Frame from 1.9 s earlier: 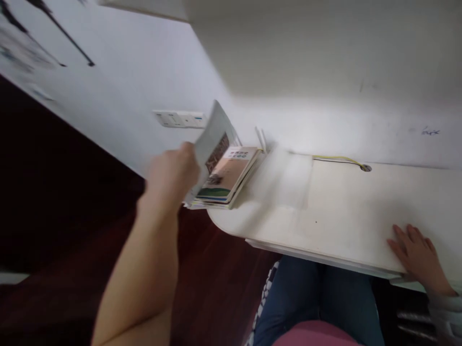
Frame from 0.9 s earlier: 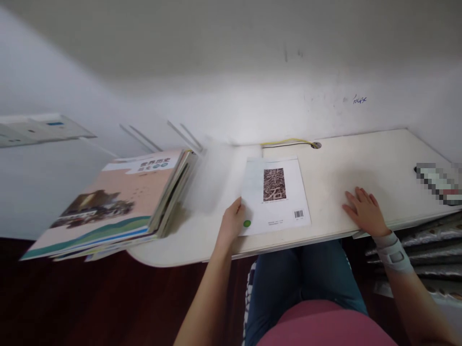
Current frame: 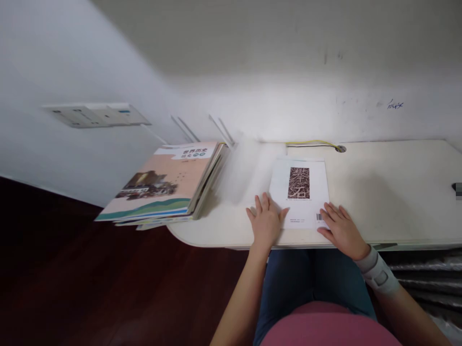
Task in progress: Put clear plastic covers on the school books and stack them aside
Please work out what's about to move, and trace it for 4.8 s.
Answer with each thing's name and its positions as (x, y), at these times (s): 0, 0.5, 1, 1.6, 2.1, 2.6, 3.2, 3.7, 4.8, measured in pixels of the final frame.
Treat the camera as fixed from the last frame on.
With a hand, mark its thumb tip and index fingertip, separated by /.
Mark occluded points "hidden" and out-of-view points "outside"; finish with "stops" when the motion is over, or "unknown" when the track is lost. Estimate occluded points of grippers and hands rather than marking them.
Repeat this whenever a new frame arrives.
white and green calligraphy book: (299, 193) (301, 193) (314, 194) (317, 194) (312, 191) (315, 190) (317, 190) (321, 190) (318, 194)
left hand: (284, 209)/(272, 199) (284, 208)/(280, 198) (337, 229)/(328, 192) (322, 219)/(336, 200) (351, 218)/(361, 209) (354, 220)/(362, 212) (357, 221)/(365, 213) (369, 225)/(374, 215) (358, 174)/(359, 163)
right hand: (320, 228)/(318, 212) (321, 227)/(319, 212) (339, 210)/(342, 194) (351, 209)/(350, 222) (371, 212)/(374, 202) (377, 212)/(372, 202) (372, 223)/(374, 203) (373, 220)/(376, 201) unknown

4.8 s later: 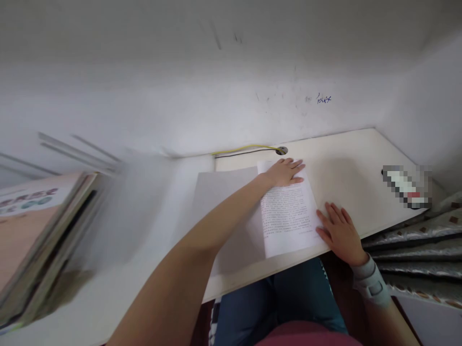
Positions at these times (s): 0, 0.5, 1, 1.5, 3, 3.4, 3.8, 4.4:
white and green calligraphy book: (263, 211) (260, 213) (263, 211) (265, 209) (268, 211) (271, 208) (276, 207) (276, 206)
left hand: (302, 180)/(304, 166) (304, 192)/(303, 177) unknown

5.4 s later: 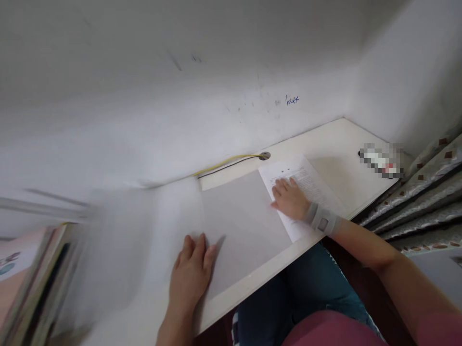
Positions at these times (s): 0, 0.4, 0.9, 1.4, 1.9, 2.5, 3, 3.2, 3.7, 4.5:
white and green calligraphy book: (272, 207) (274, 205) (276, 205) (275, 205) (271, 209) (305, 187) (306, 190) (304, 192) stops
left hand: (211, 248)/(205, 235) (210, 248)/(205, 236) (210, 247)/(207, 236) (212, 255)/(211, 245) (220, 245)/(228, 239) (293, 187)/(296, 187) (287, 221)/(280, 208) (288, 221)/(280, 208) (288, 221)/(280, 208) (297, 207)/(301, 212)
right hand: (272, 204)/(275, 187) (276, 219)/(277, 198) (279, 218)/(278, 197) (275, 233)/(270, 217) (276, 232)/(270, 218) (329, 161)/(312, 173) (332, 176)/(327, 172) (328, 177)/(327, 172) (323, 178)/(324, 177) (296, 200)/(284, 186)

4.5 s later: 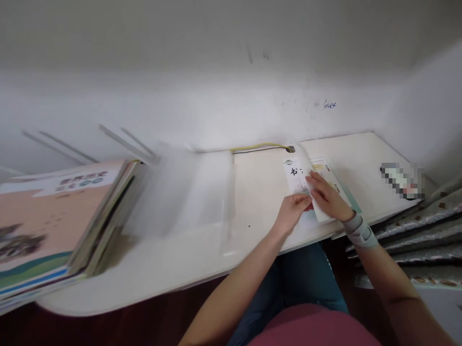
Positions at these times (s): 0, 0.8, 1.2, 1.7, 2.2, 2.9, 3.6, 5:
white and green calligraphy book: (320, 187) (315, 187) (315, 190) (314, 189) (310, 189) (302, 191) stops
left hand: (314, 197)/(316, 204) (324, 193)/(322, 201) (322, 185)/(322, 196) (329, 192)/(328, 198) (288, 210)/(289, 215) (258, 217)/(248, 201) (261, 222)/(255, 206) (266, 223)/(256, 203)
right hand: (313, 192)/(305, 178) (332, 198)/(331, 179) (329, 202)/(328, 184) (335, 201)/(333, 185) (302, 214)/(296, 195) (272, 218)/(269, 202) (273, 225)/(272, 202) (260, 201)/(265, 184)

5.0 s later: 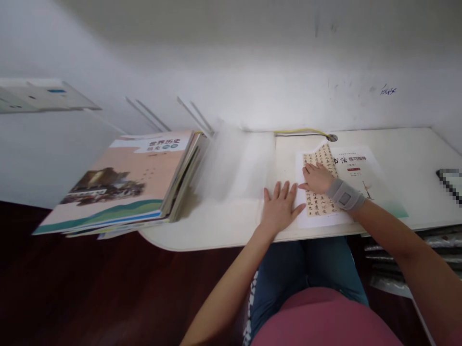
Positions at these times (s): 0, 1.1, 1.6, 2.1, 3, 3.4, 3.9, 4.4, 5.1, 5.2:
white and green calligraphy book: (344, 185) (340, 184) (339, 185) (334, 187) (332, 186) (331, 186) (330, 187) (330, 194) (326, 182) (330, 183)
left hand: (304, 205)/(296, 185) (305, 205)/(296, 186) (318, 205)/(313, 186) (313, 208)/(306, 188) (314, 202)/(307, 187) (308, 201)/(303, 185) (305, 195)/(302, 180) (261, 191)/(256, 173) (309, 188)/(307, 169) (300, 176)/(294, 157)
right hand: (299, 184)/(303, 168) (299, 180)/(297, 167) (333, 172)/(330, 160) (327, 181)/(323, 166) (325, 182)/(323, 165) (323, 184)/(321, 167) (320, 192)/(316, 175) (317, 246)/(316, 207) (367, 193)/(370, 181) (370, 183)/(373, 172)

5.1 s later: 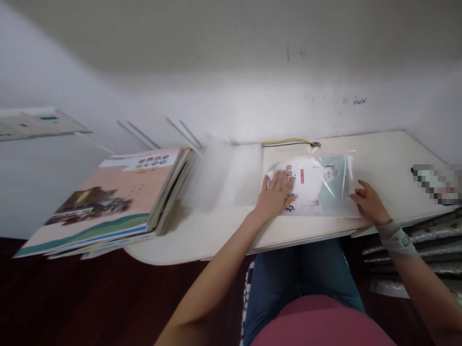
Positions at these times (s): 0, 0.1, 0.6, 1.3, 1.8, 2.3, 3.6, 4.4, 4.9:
white and green calligraphy book: (310, 186) (312, 187) (311, 189) (309, 189) (307, 192) (319, 174) (311, 194) stops
clear plastic book cover: (312, 183) (314, 185) (311, 183) (308, 185) (307, 190) (319, 171) (312, 192) stops
left hand: (294, 193)/(291, 176) (283, 182)/(277, 165) (275, 171)/(274, 177) (276, 173)/(275, 178) (276, 172)/(276, 180) (289, 183)/(289, 184) (304, 196)/(297, 180) (274, 166)/(271, 170) (270, 166)/(269, 165)
right hand: (349, 193)/(352, 182) (350, 184)/(354, 174) (343, 146)/(342, 145) (278, 140)/(285, 152) (284, 165)/(287, 167) (288, 136)/(294, 138) (349, 166)/(346, 157) (338, 164)/(340, 167) (337, 159)/(335, 157)

